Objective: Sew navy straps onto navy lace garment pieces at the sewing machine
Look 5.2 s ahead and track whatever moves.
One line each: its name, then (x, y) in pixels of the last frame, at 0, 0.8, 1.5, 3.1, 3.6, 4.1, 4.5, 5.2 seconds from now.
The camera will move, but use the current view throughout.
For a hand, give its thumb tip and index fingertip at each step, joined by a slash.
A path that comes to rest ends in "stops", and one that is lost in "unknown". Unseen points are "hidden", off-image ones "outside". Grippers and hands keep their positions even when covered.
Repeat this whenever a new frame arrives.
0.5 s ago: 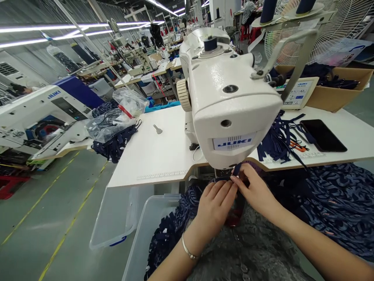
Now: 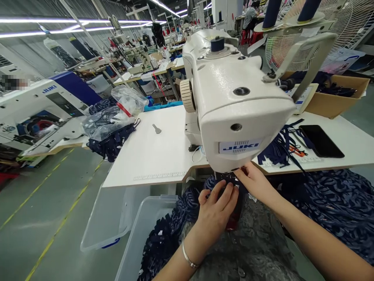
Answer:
navy lace garment piece: (198, 199) (193, 201) (194, 198) (214, 200) (213, 216) (335, 206) stops
navy lace garment piece: hidden hidden hidden hidden hidden (198, 201) (201, 200) (218, 206)
navy strap with metal slider: (234, 175) hidden hidden hidden (263, 220) hidden hidden hidden
left hand: (229, 201)/(237, 189) (233, 193)/(233, 179) (234, 192)/(233, 176) (223, 199)/(206, 183) (186, 207)/(183, 201) (188, 210)/(190, 210) (249, 217)/(253, 224) (203, 187)/(205, 196)
right hand: (234, 168)/(236, 172) (231, 161)/(224, 159) (229, 160)/(222, 153) unknown

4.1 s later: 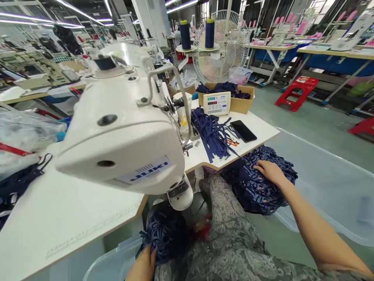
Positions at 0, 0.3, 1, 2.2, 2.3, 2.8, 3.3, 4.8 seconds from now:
navy lace garment piece: (165, 230) (162, 231) (181, 229) (188, 214) (192, 214) (199, 212) stops
left hand: (154, 249)/(158, 247) (211, 222)/(218, 225) (159, 216)/(166, 224) (175, 211)/(167, 199) (183, 216)/(180, 204) (187, 214)/(186, 198) (182, 213)/(183, 197) (181, 214)/(179, 199)
right hand: (256, 163)/(258, 166) (260, 163)/(260, 163) (205, 216)/(202, 207) (190, 199)/(198, 205) (189, 199)/(199, 204) (189, 186)/(186, 187) (185, 184)/(188, 191) (185, 184)/(190, 192)

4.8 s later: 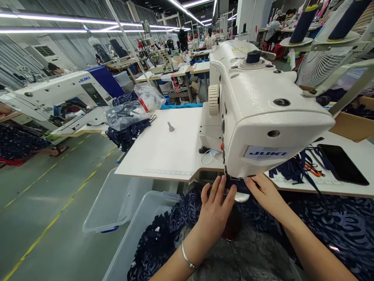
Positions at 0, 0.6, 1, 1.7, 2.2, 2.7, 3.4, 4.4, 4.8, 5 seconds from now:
navy lace garment piece: (248, 209) (253, 209) (251, 213) (255, 220) (255, 217) (253, 211) (254, 207) (257, 207) (257, 208) (261, 211)
navy strap with metal slider: hidden hidden hidden hidden hidden hidden hidden hidden (314, 164) outside
left hand: (230, 200)/(235, 187) (237, 200)/(239, 187) (196, 186)/(199, 184) (232, 204)/(242, 191) (233, 201)/(240, 186) (228, 199)/(239, 184) (227, 200)/(244, 184) (249, 204)/(242, 187) (248, 199)/(244, 187) (244, 200)/(247, 193)
right hand: (245, 178)/(246, 187) (257, 193)/(254, 192) (263, 193)/(259, 195) (248, 177)/(249, 178) (247, 174)/(249, 176) (245, 173)/(245, 173) (268, 159)/(272, 160) unknown

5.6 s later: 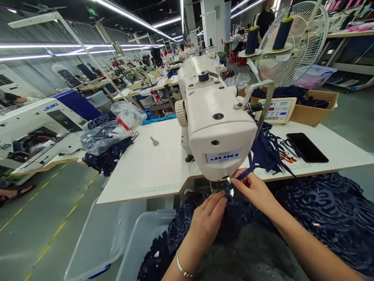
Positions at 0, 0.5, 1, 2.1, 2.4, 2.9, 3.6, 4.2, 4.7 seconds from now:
navy lace garment piece: (233, 212) (235, 211) (236, 209) (236, 207) (235, 207) (239, 207) stops
navy strap with metal slider: (247, 172) (242, 174) (240, 174) (230, 182) (230, 182) hidden hidden hidden hidden
left hand: (223, 206)/(229, 200) (227, 210)/(234, 200) (228, 210)/(234, 198) (229, 207)/(235, 195) (233, 206)/(233, 190) (235, 199)/(229, 185) (234, 199)/(229, 184) (235, 199)/(226, 185) (235, 201)/(229, 188)
right hand: (232, 179)/(235, 180) (228, 179)/(231, 181) (227, 179)/(230, 180) (228, 177)/(233, 181) (226, 172)/(222, 168) (220, 168)/(217, 169) (221, 167)/(216, 166) (222, 167)/(216, 168) (222, 169)/(216, 164)

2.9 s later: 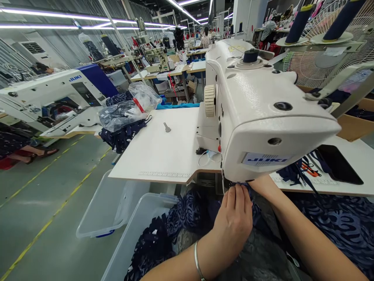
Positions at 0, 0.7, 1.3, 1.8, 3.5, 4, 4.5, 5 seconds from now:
navy lace garment piece: (252, 212) (254, 213) (253, 215) (252, 214) (239, 212) (225, 217) (225, 226) (239, 230)
navy strap with metal slider: hidden hidden hidden hidden hidden (276, 173) (261, 189) (244, 208)
left hand: (249, 203)/(245, 187) (248, 202)/(245, 186) (249, 202)/(241, 186) (249, 205)/(244, 190) (209, 199)/(203, 212) (162, 195)/(159, 192) (202, 202)/(201, 199) (238, 211)/(240, 212)
right hand: (236, 167)/(232, 167) (237, 166)/(231, 164) (237, 167)/(230, 166) (238, 169)/(231, 162) (236, 164)/(234, 165) (293, 163)/(289, 168) (316, 185)/(308, 184) (248, 212)/(242, 208)

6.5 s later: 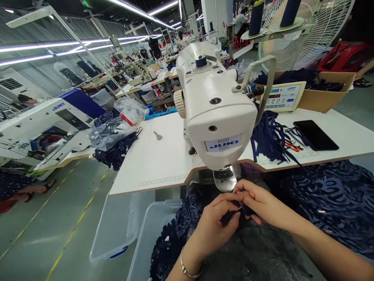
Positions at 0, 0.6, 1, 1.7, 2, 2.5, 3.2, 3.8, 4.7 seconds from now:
navy lace garment piece: (203, 209) (201, 207) (198, 208) (197, 208) (198, 208) (209, 204) (201, 200) (200, 201) (196, 206)
navy strap with metal slider: (241, 205) (239, 187) (252, 190) (257, 196) (236, 183) (231, 173) (232, 173) (232, 173) (245, 184)
left hand: (235, 212)/(241, 213) (232, 198)/(225, 198) (231, 205)/(234, 206) (233, 206)/(235, 208) (231, 198)/(224, 198) (217, 190)/(214, 183) (227, 196)/(234, 186) (227, 194)/(234, 184) (232, 199)/(235, 197)
right hand: (238, 191)/(236, 196) (240, 201)/(235, 199) (239, 197)/(240, 198) (244, 201)/(242, 206) (233, 191)/(234, 194) (231, 179)/(231, 178) (231, 166)/(236, 171) (232, 170)/(236, 176) (242, 194)/(239, 200)

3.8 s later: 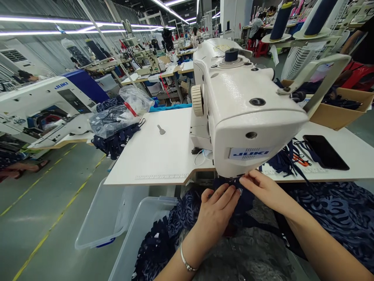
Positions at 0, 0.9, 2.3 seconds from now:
navy strap with metal slider: (238, 181) (254, 196) (242, 191)
left hand: (232, 202)/(240, 193) (238, 210)/(242, 208) (242, 210)/(244, 210)
right hand: (240, 178)/(243, 184) (250, 206)/(246, 212) (243, 201)/(244, 207)

